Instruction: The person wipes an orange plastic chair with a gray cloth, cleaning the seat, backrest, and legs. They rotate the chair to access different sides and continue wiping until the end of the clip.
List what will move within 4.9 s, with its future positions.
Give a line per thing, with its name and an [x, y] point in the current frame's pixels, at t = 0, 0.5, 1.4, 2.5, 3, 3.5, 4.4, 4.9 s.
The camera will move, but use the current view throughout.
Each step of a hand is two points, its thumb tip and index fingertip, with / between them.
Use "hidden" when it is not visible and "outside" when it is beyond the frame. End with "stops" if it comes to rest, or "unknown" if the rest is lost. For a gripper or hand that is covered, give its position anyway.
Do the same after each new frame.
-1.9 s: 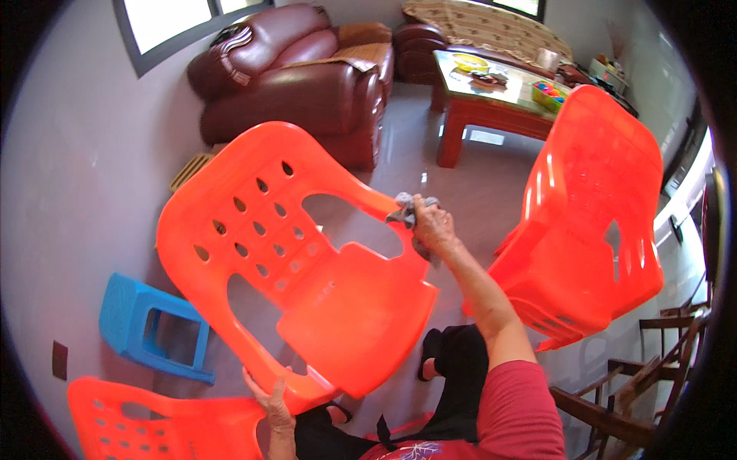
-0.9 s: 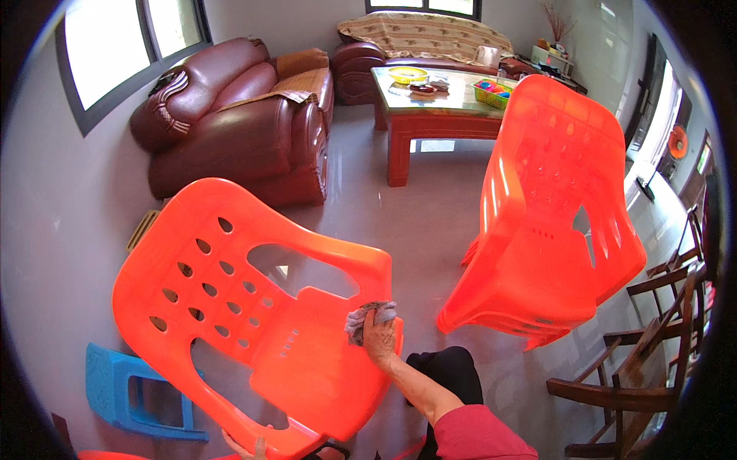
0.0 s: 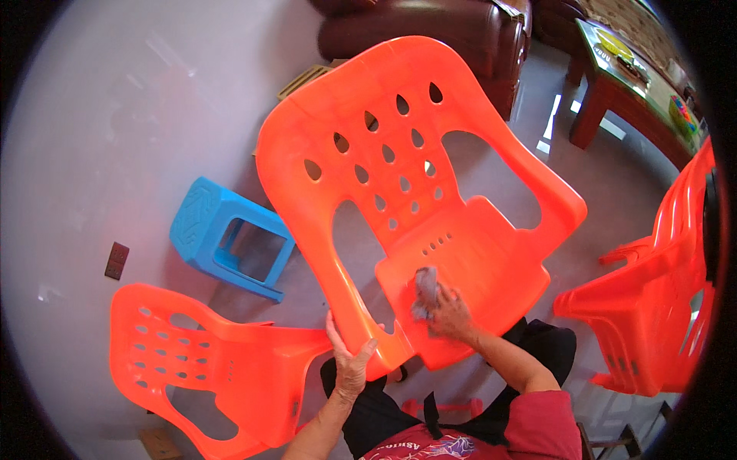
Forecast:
orange plastic armchair: [424, 228] [421, 219] [424, 212] [421, 213] [423, 218] [415, 230] [429, 238] [424, 235]
gray cloth: [426, 291] [445, 219] [443, 182] [426, 160] [416, 245] [311, 195] [376, 361] [329, 313]
left hand: [375, 342]/[338, 310] [372, 350]/[334, 317] [372, 352]/[333, 318] [377, 350]/[335, 316] [382, 341]/[343, 308] [382, 338]/[345, 308] [317, 335]/[344, 314] [300, 353]/[329, 326]
right hand: [428, 316]/[423, 288] [421, 226]/[443, 208] [417, 198]/[438, 172] [393, 174]/[408, 147] [403, 258]/[406, 243] [308, 246]/[283, 216] [375, 394]/[355, 379] [325, 339]/[320, 318]

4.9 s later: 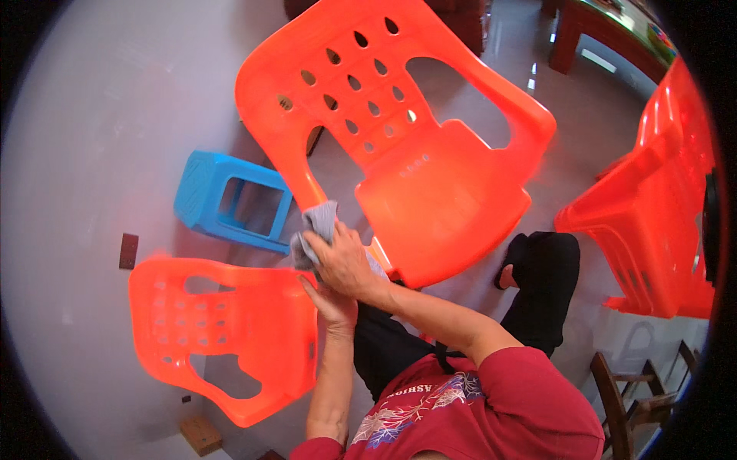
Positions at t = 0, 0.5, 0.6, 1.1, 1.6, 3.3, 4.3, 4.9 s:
orange plastic armchair: [397, 149] [407, 146] [401, 148] [408, 140] [423, 136] [418, 136] stops
gray cloth: [317, 232] [454, 251] [493, 228] [523, 184] [497, 212] [466, 280] [492, 201] [524, 158]
left hand: [297, 279]/[322, 251] [326, 253]/[295, 241] [318, 244]/[286, 234] [349, 242]/[349, 232] [393, 231]/[398, 225] [397, 260]/[397, 236] [399, 250]/[402, 228] [386, 260]/[393, 239]
right hand: [316, 259]/[308, 238] [452, 266]/[453, 246] [480, 243]/[491, 223] [520, 179]/[514, 181] [481, 208]/[486, 211] [456, 267]/[447, 271] [469, 218]/[491, 195] [518, 150]/[506, 158]

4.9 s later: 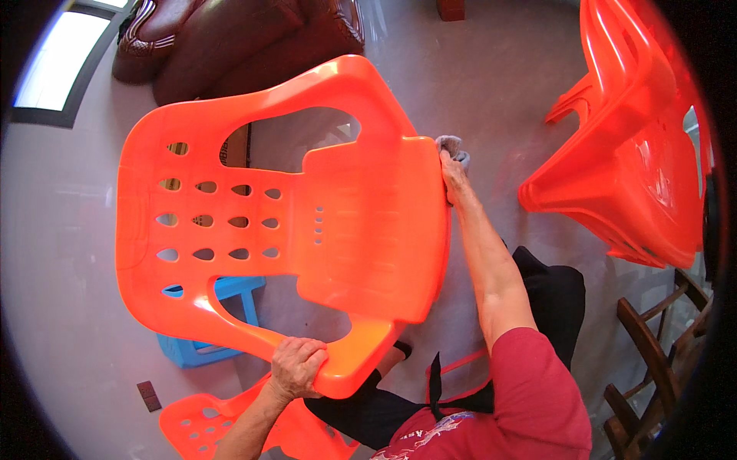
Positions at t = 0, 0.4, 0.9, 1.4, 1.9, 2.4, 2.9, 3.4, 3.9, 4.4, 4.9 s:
orange plastic armchair: [297, 224] [289, 226] [291, 228] [296, 226] [297, 224] [294, 227] [290, 228] [289, 233] [284, 226] stops
gray cloth: [453, 152] [453, 207] [451, 239] [444, 204] [456, 212] [455, 210] [452, 225] [461, 222] [458, 208] [342, 125] [375, 140]
left hand: [327, 373]/[322, 355] [269, 363]/[269, 351] [241, 357]/[244, 342] [337, 339]/[326, 300] [418, 301]/[395, 260] [421, 298]/[395, 257] [418, 293]/[393, 253] [422, 292]/[394, 254] [420, 286]/[393, 252] stops
right hand: [441, 148]/[432, 162] [443, 212]/[443, 206] [437, 250]/[438, 240] [431, 215]/[426, 210] [445, 222]/[449, 214] [442, 215]/[436, 218] [437, 232]/[437, 224] [451, 220]/[441, 215] [445, 224]/[440, 222] [341, 147]/[336, 113] [382, 172]/[368, 118]

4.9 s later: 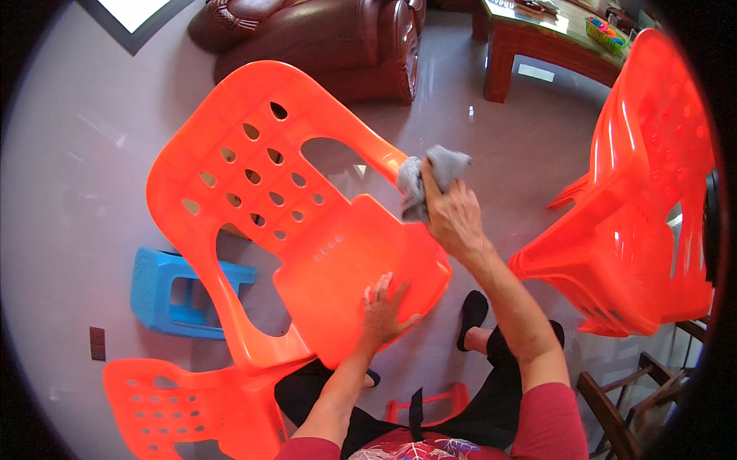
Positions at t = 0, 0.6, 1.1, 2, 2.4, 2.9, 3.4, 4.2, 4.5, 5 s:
gray cloth: [428, 182] [385, 232] [323, 252] [370, 301] [338, 252] [317, 292] [397, 283] [345, 262] [395, 246] [424, 316]
left hand: [419, 316]/[405, 281] [425, 316]/[395, 281] [422, 317]/[399, 285] [365, 340]/[344, 327] [368, 343]/[348, 330] [371, 342]/[348, 327] [355, 351]/[329, 330] [248, 336]/[230, 324] [246, 331]/[229, 320] [243, 323]/[229, 313]
right hand: [425, 207]/[429, 163] [387, 263]/[389, 243] [327, 277]/[321, 266] [368, 324]/[364, 310] [331, 276]/[325, 258] [324, 315]/[319, 308] [397, 315]/[391, 301] [340, 287]/[334, 272] [385, 274]/[386, 257] [399, 314]/[425, 307]

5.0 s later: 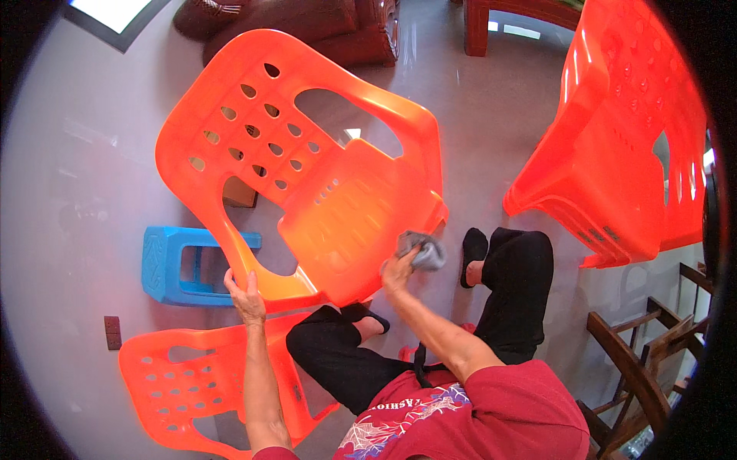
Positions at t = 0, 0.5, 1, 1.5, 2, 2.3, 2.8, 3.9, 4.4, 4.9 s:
orange plastic armchair: [313, 178] [307, 178] [297, 177] [293, 168] [313, 100] [302, 160] [307, 250] [339, 268] [334, 267] [341, 262]
gray cloth: [420, 251] [323, 283] [382, 92] [368, 82] [450, 96] [429, 181] [411, 253] [343, 266] [318, 244] [336, 212]
left hand: [249, 272]/[235, 267] [250, 272]/[237, 268] [252, 282]/[237, 274] [243, 271]/[248, 270] [248, 206]/[241, 203] [181, 247]/[216, 219] [253, 337]/[262, 317] [331, 379]/[333, 363] [342, 384]/[344, 375] [350, 380]/[353, 377]
right hand: [396, 251]/[421, 242] [324, 274]/[321, 264] [372, 119]/[386, 99] [370, 107]/[382, 84] [425, 111]/[456, 96] [401, 194]/[433, 181] [429, 277]/[416, 271] [342, 306]/[351, 278] [331, 258]/[326, 249] [351, 228]/[337, 219]

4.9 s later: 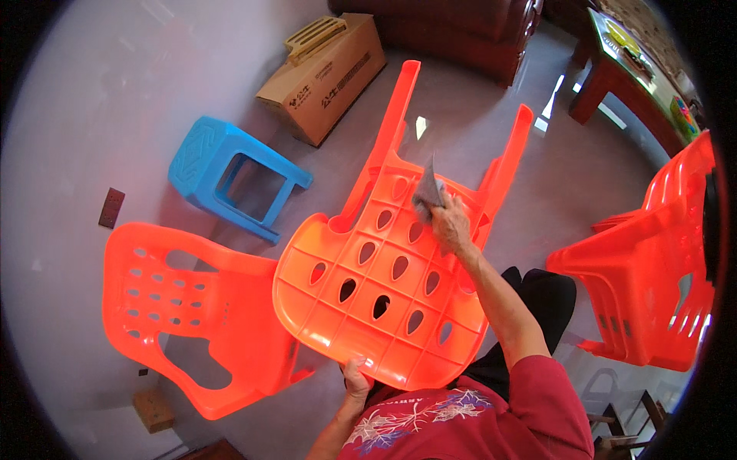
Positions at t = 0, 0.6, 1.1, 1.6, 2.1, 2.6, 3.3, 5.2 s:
gray cloth: [428, 193] [362, 264] [399, 172] [356, 252] [403, 255] [368, 248] [422, 317] [416, 207]
left hand: [356, 359]/[361, 357] [361, 363]/[364, 358] [369, 372]/[374, 367] [364, 359]/[366, 349] [364, 358]/[364, 345] [365, 360]/[358, 338] [349, 359]/[353, 338] [379, 365]/[374, 345]
right hand: [435, 216]/[426, 200] [368, 284]/[355, 271] [393, 183]/[395, 175] [352, 281]/[349, 273] [410, 274]/[409, 255] [358, 271]/[355, 263] [435, 332]/[430, 323] [421, 195]/[427, 185]

